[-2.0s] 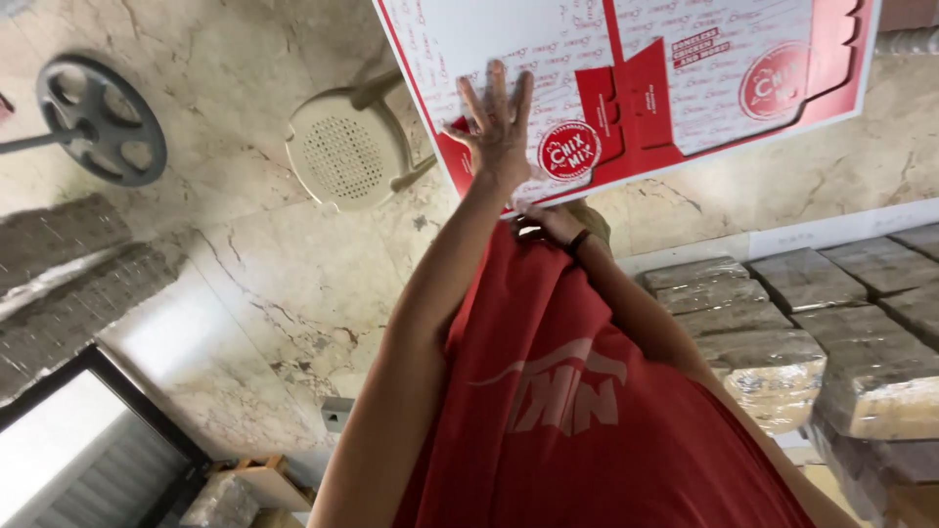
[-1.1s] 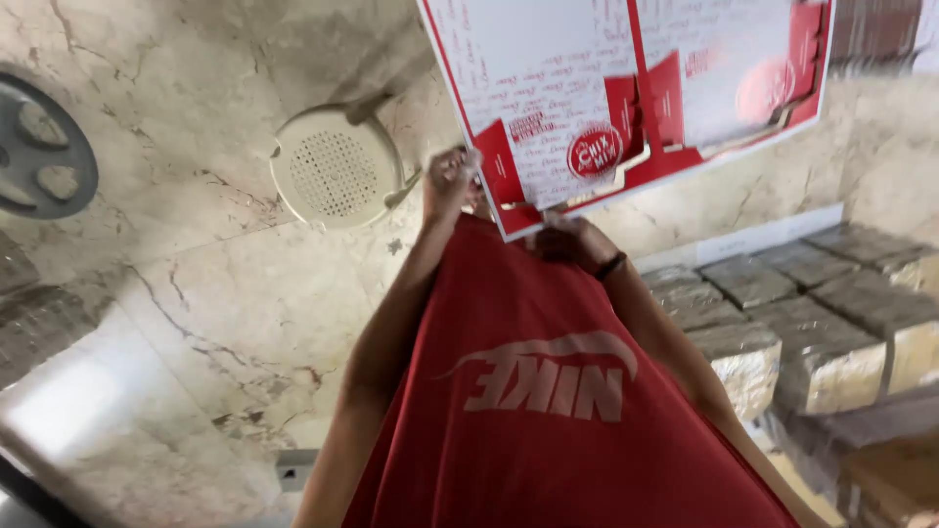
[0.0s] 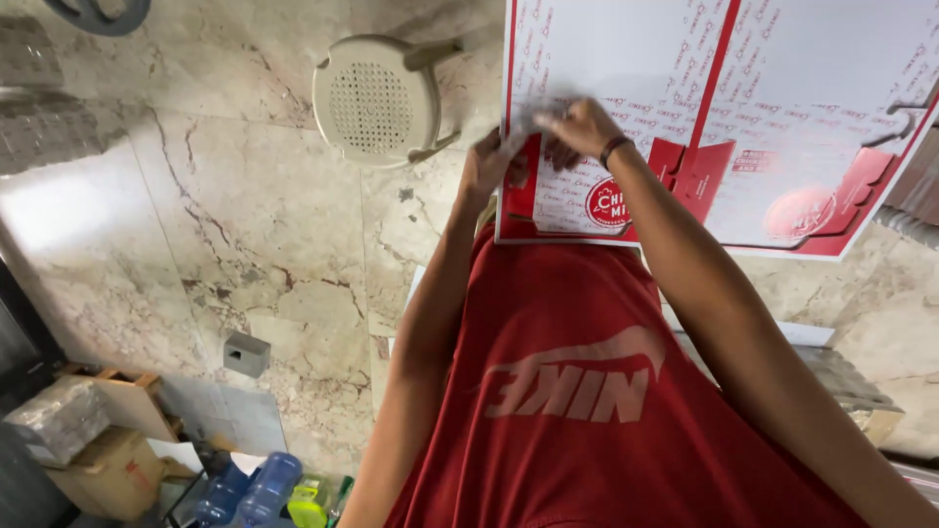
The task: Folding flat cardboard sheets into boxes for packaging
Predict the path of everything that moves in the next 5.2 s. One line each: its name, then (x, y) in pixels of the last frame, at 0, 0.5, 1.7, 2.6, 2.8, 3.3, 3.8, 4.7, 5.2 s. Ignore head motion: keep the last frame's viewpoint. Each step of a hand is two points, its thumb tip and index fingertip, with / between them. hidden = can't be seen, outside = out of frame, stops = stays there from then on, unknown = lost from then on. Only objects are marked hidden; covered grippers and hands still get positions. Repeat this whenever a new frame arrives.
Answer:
red and white die-cut cardboard sheet: (707, 103) (702, 87) (694, 101) (717, 97) (711, 88) (718, 81) (725, 82) (704, 90) (711, 82)
left hand: (523, 128)/(525, 148) (527, 125)/(521, 136) (503, 82)/(516, 88) (628, 114)/(603, 52) (684, 106)/(637, 19) (630, 113)/(644, 20) (626, 109)/(646, 19) (718, 144)/(685, 125) (718, 121)/(692, 121)
right hand: (536, 118)/(535, 118) (519, 107)/(543, 135) (523, 127)/(531, 137) (683, 152)/(677, 172) (699, 142)/(684, 152) (720, 127)/(709, 152) (734, 127)/(707, 166) (725, 120)/(731, 148) (739, 123)/(747, 145)

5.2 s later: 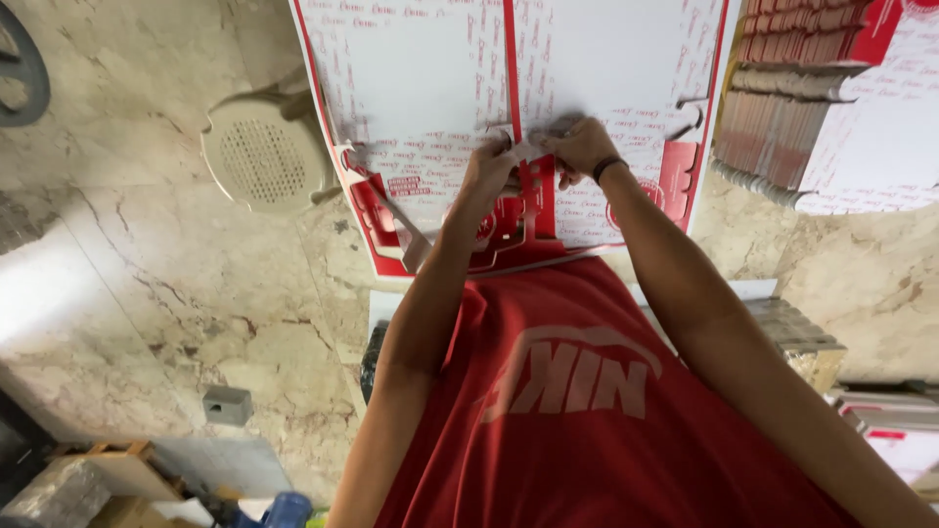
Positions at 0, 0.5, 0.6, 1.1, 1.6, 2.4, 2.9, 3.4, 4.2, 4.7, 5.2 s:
red and white die-cut cardboard sheet: (514, 110) (517, 107) (518, 114) (521, 107) (521, 110) (529, 102) (514, 118) (522, 100) (467, 177) (525, 184) (527, 151)
left hand: (527, 145)/(518, 143) (525, 139)/(531, 142) (538, 140)/(538, 149) (549, 142)/(549, 157) (557, 136)/(553, 151) (548, 130)/(550, 143) (505, 202)/(503, 190) outside (325, 256)/(332, 239) (522, 304)/(528, 294) (448, 291)/(453, 275)
right hand: (548, 142)/(555, 163) (540, 139)/(545, 150) (545, 106)/(557, 140) (530, 98)/(556, 134) (541, 142)/(550, 146) (547, 123)/(552, 125) (553, 140)/(571, 157) (501, 230)/(490, 247) (562, 239)/(568, 224) (591, 321)/(569, 296) (640, 280)/(635, 266)

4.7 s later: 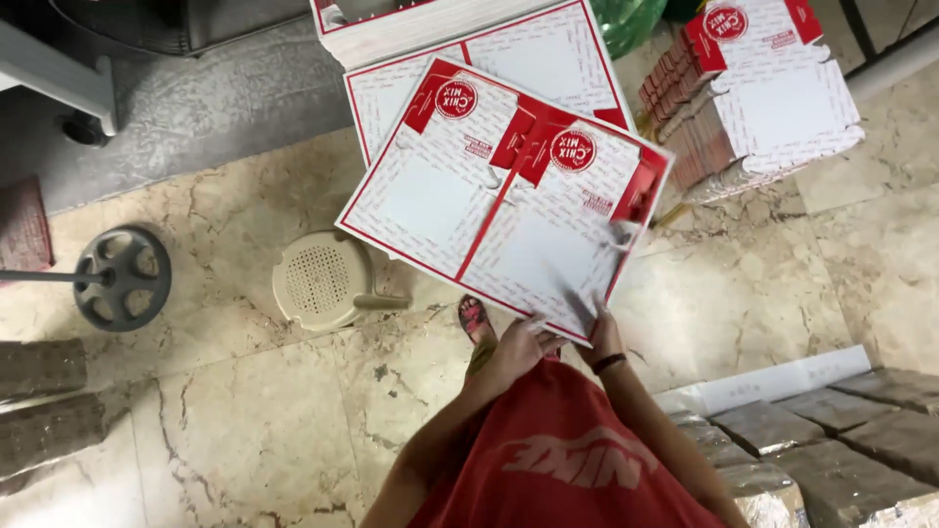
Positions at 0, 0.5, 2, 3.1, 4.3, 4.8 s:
red and white die-cut cardboard sheet: (506, 191) (504, 179) (486, 147) (480, 141) (480, 144) (479, 155)
left hand: (541, 315)/(546, 309) (473, 332)/(476, 319) (607, 195)/(585, 140) (589, 199)/(597, 144) (579, 203)/(594, 153) (517, 205)/(561, 193)
right hand: (601, 287)/(579, 288) (633, 250)/(628, 248) (630, 199)/(632, 206) (614, 186)/(627, 203) (623, 187)/(636, 204) (539, 215)/(533, 237)

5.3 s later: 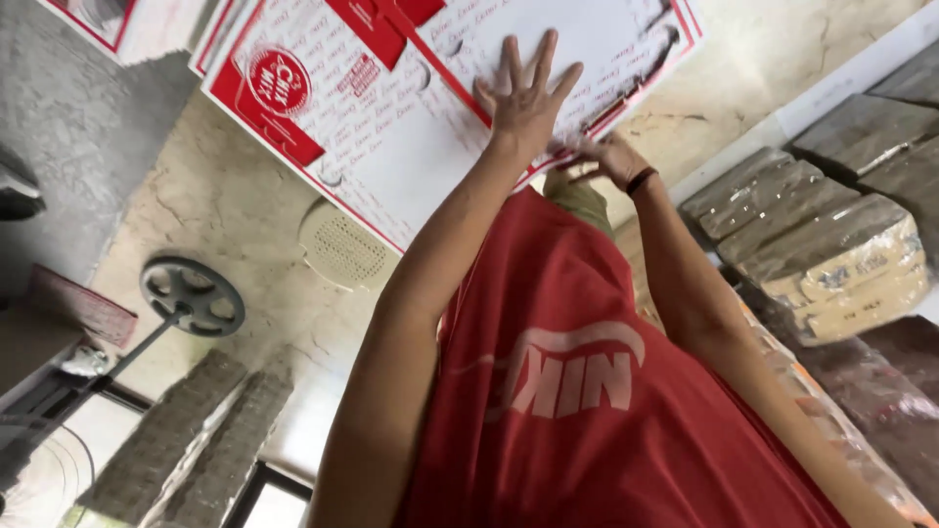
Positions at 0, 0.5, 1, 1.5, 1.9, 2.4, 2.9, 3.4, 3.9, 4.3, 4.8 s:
red and white die-cut cardboard sheet: (448, 81) (451, 99) (453, 71) (456, 73) (452, 64) (452, 51) (456, 61) (444, 39) (445, 35) (420, 61) (407, 80)
left hand: (518, 114)/(579, 63) (525, 115)/(576, 57) (512, 96)/(580, 59) (521, 92)/(589, 41) (526, 96)/(584, 34) (522, 96)/(593, 23) (547, 87)/(589, 34) (580, 114)/(578, 65) outside (479, 15)/(488, 27) (486, 25)/(513, 25)
right hand: (563, 143)/(555, 152) (535, 162)/(537, 183) (539, 143)/(527, 145) (543, 145)/(544, 163) (542, 146)/(544, 167) (545, 140)/(537, 166) (543, 153)/(535, 166) (710, 18)/(691, 18) (636, 100)/(624, 65) (671, 33)/(651, 60) outside

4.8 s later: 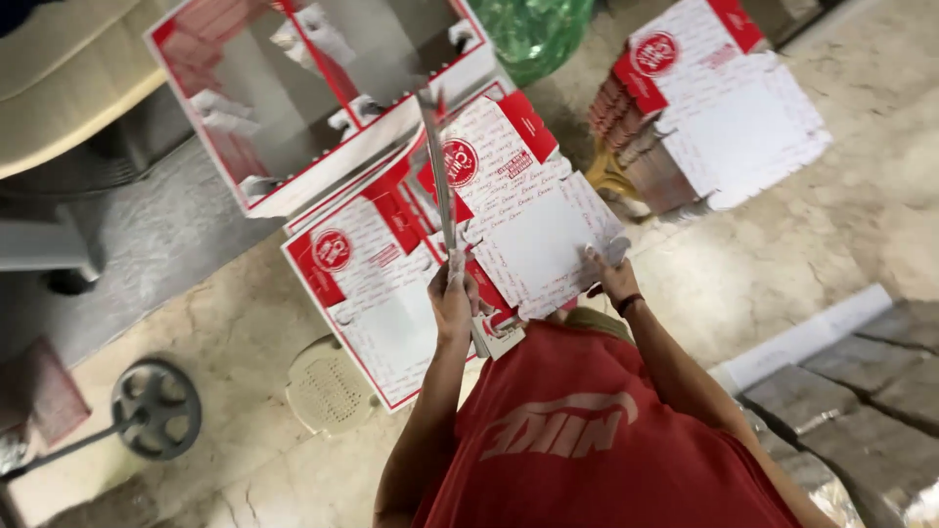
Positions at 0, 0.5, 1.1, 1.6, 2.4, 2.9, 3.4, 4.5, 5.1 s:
red and white die-cut cardboard sheet: (411, 271) (454, 243) (460, 219) (460, 219) (428, 231) (443, 259) (454, 271) (463, 285) (454, 304)
flat Chix Mix box blank: (525, 208) (739, 128) (713, 107) (710, 106) (719, 164) stops
left hand: (457, 255)/(476, 258) (603, 204)/(555, 201) (628, 68)/(602, 44) (625, 80)/(619, 69) (558, 197)/(556, 167) (459, 323)/(420, 294) (451, 323)/(411, 282) (426, 353)/(437, 303) (384, 369)/(414, 329)
right hand: (594, 246)/(598, 249) (800, 141)/(806, 127) (798, 133)/(792, 154) (798, 137)/(827, 126) (816, 146)/(856, 149) (500, 320)/(492, 327) (499, 348)/(488, 341) (488, 336)/(490, 339) (400, 387)/(404, 403)

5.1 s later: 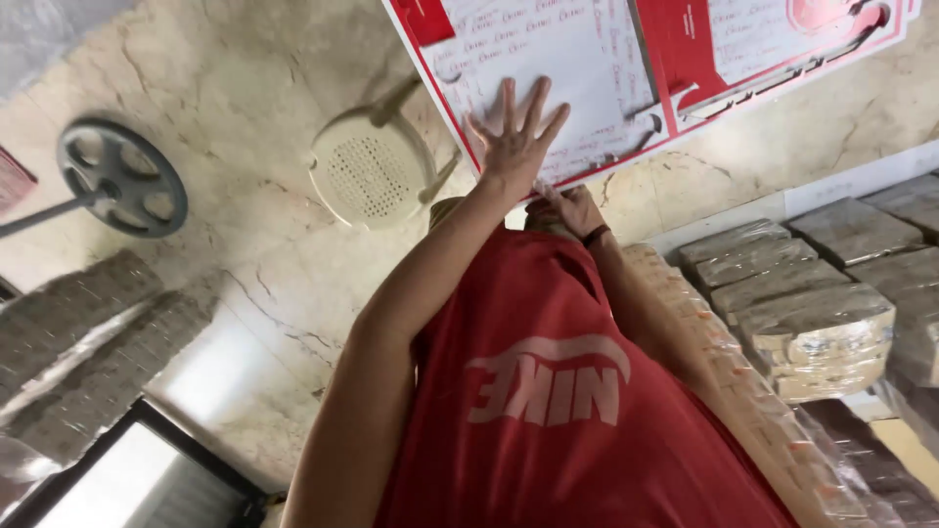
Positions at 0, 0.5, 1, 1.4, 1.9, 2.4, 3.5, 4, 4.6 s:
red and white die-cut cardboard sheet: (638, 59) (611, 88) (605, 81) outside outside outside outside outside outside
left hand: (509, 150)/(568, 95) (493, 137)/(558, 100) (509, 148)/(565, 96) (495, 97)/(460, 38) (483, 92)/(443, 27) (467, 108)/(445, 26) (440, 53)/(429, 12) (461, 60)/(433, 14) (427, 7)/outside
right hand: (538, 178)/(533, 198) (501, 197)/(503, 201) (503, 195)/(494, 208) (551, 211)/(555, 193) outside/(933, 0) (902, 6)/outside outside outside outside

